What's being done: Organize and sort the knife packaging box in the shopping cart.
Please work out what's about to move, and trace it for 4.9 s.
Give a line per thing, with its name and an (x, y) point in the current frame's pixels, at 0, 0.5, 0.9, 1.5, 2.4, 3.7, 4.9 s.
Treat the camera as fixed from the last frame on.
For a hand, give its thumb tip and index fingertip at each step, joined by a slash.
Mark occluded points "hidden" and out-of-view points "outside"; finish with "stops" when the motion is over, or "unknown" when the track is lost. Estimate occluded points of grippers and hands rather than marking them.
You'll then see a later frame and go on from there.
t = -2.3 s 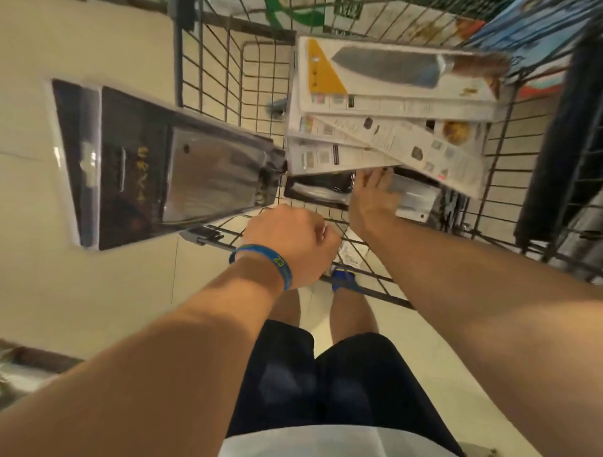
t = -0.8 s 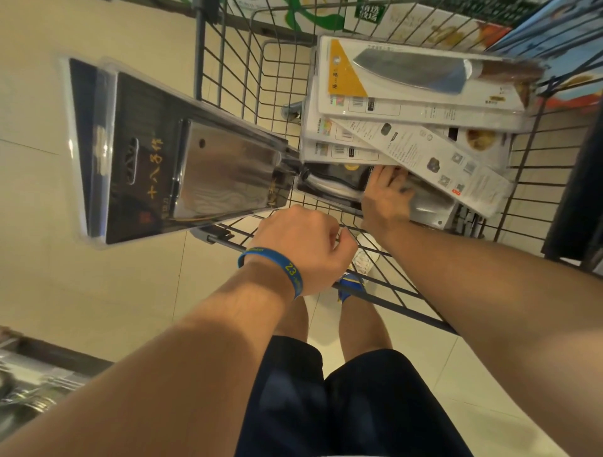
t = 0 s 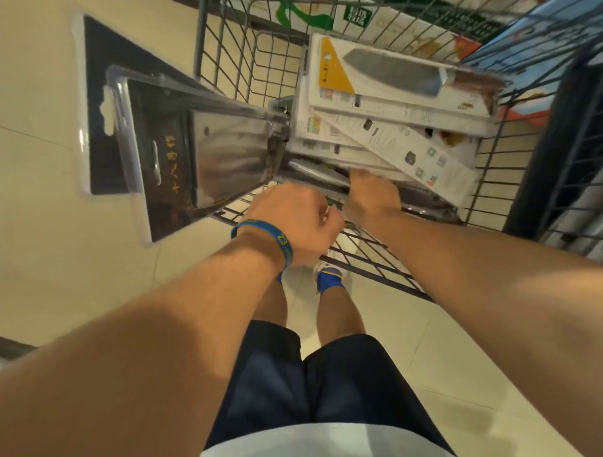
steel-handled cleaver in black package: (367, 190) (426, 94) hidden hidden hidden hidden outside
left hand: (334, 205)/(301, 225) (336, 157)/(339, 220) unknown
right hand: (351, 197)/(357, 176) (443, 151)/(437, 142) unknown

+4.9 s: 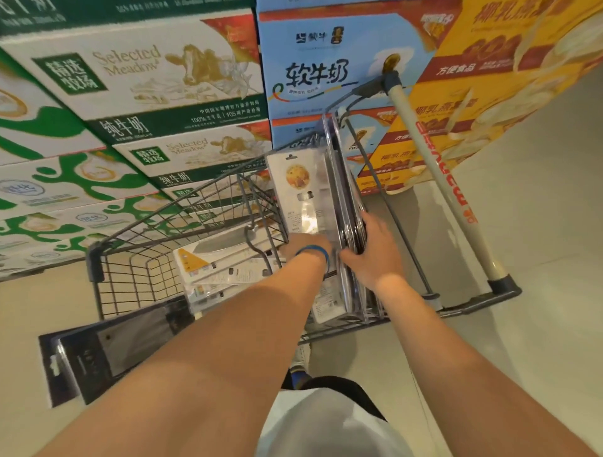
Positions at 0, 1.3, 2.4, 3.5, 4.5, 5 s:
steel-handled cleaver in black package: (356, 221) (367, 254) hidden hidden hidden hidden
wood-handled knife in white and yellow package: (240, 275) (240, 275) (240, 275) (228, 281) (248, 265) (225, 252)
cleaver package with white back: (306, 217) (293, 252) hidden hidden hidden hidden
cleaver package with white back: (343, 217) (322, 236) hidden hidden hidden hidden
left hand: (310, 237)/(299, 239) (303, 274)/(318, 273) (197, 349)/(191, 361) (196, 344)/(186, 360) (197, 342)/(189, 357) (198, 341)/(190, 356)
right hand: (342, 247)/(362, 211) (321, 264)/(320, 289) (234, 314)/(242, 315) (231, 275)/(232, 276) (230, 270)/(237, 285) (214, 250)/(216, 252)

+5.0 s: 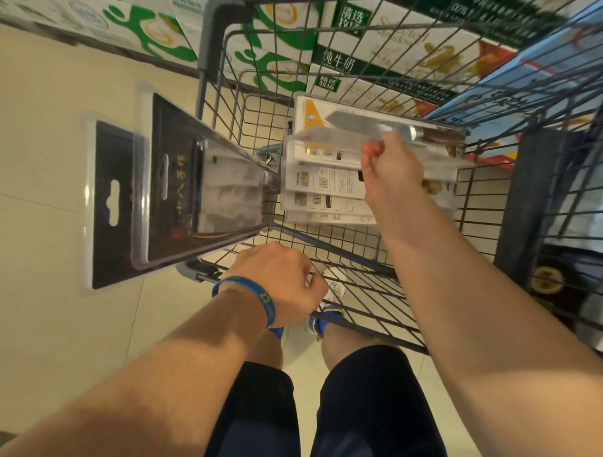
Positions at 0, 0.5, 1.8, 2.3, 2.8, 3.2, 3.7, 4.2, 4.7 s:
wood-handled knife in white and yellow package: (377, 151) (392, 129) (393, 140) stops
steel-handled cleaver in black package: hidden hidden (374, 114) outside hidden hidden hidden hidden outside
left hand: (321, 272)/(293, 283) (320, 271)/(292, 284) (320, 270)/(288, 280) (390, 151)/(433, 253) unknown
right hand: (377, 139)/(375, 143) (381, 134)/(377, 136) (445, 152)/(428, 150) unknown

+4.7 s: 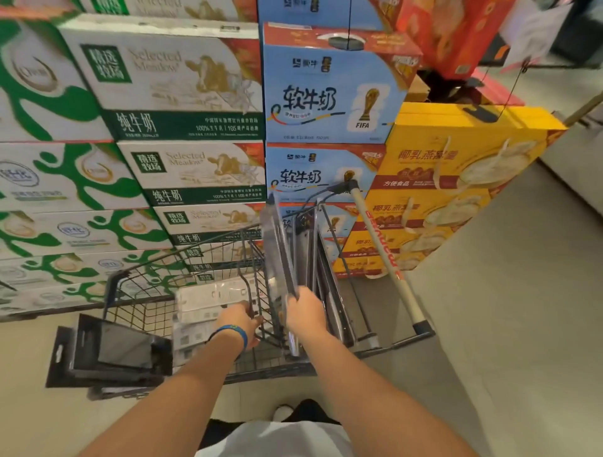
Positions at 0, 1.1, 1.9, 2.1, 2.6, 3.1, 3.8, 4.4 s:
steel-handled cleaver in black package: (281, 269) (253, 276) stops
black-handled cleaver in black package: hidden hidden (228, 320) (226, 313) (182, 278) (183, 220) (91, 157) (123, 135)
left hand: (259, 319)/(250, 318) (181, 366)/(169, 385) (172, 371)/(160, 385) (172, 371)/(160, 386) (176, 367)/(160, 384) (147, 285)/(169, 295) (63, 155)/(96, 151) (116, 136)/(141, 135)
right hand: (293, 296)/(291, 296) (213, 346)/(214, 357) (221, 331)/(218, 316) (210, 319)/(214, 315) (184, 276)/(187, 286) (185, 228)/(184, 238) (235, 216)/(226, 227) (282, 188)/(312, 191)

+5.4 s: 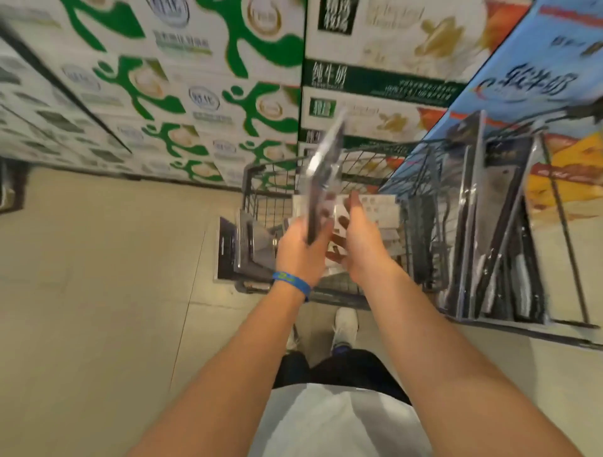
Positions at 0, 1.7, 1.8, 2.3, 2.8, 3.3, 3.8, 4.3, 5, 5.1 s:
black-handled cleaver in black package: (323, 174) hidden hidden hidden (269, 267) stops
wood-handled knife in white and yellow package: hidden hidden hidden hidden hidden (321, 240) (332, 216) (340, 216) (332, 208) (333, 200)
steel-handled cleaver in black package: hidden (353, 254) (353, 254) (352, 246) (351, 241) (337, 241) (362, 197) (381, 204) (388, 239) (386, 238)
right hand: (351, 195)/(331, 204) (331, 280)/(321, 249) unknown

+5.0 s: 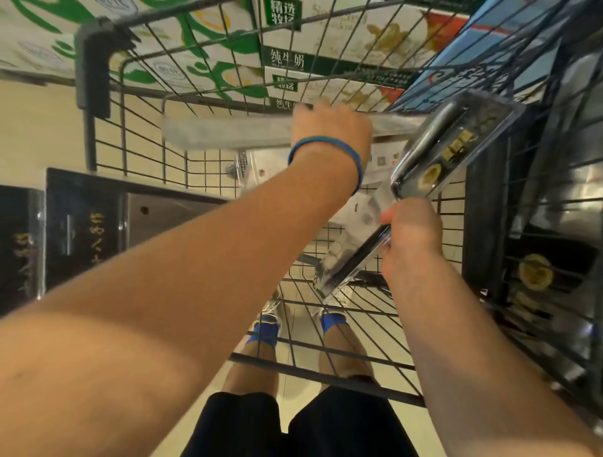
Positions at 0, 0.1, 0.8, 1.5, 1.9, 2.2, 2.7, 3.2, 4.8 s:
wood-handled knife in white and yellow package: (283, 130) (288, 102) (301, 184) (319, 133) (297, 139) stops
steel-handled cleaver in black package: (415, 188) (411, 188) (406, 186) (400, 176) (397, 169) (398, 145) (436, 44) hidden hidden
left hand: (336, 137)/(342, 123) (326, 152)/(346, 116) (263, 212)/(255, 199) (308, 153)/(321, 121) (310, 211)/(306, 182) (298, 220)/(311, 253) (299, 168)/(411, 300) unknown
right hand: (387, 214)/(384, 200) (384, 213)/(377, 205) (376, 205)/(380, 197) (377, 198)/(380, 193) (385, 164)/(372, 171) (375, 171)/(355, 180) unknown

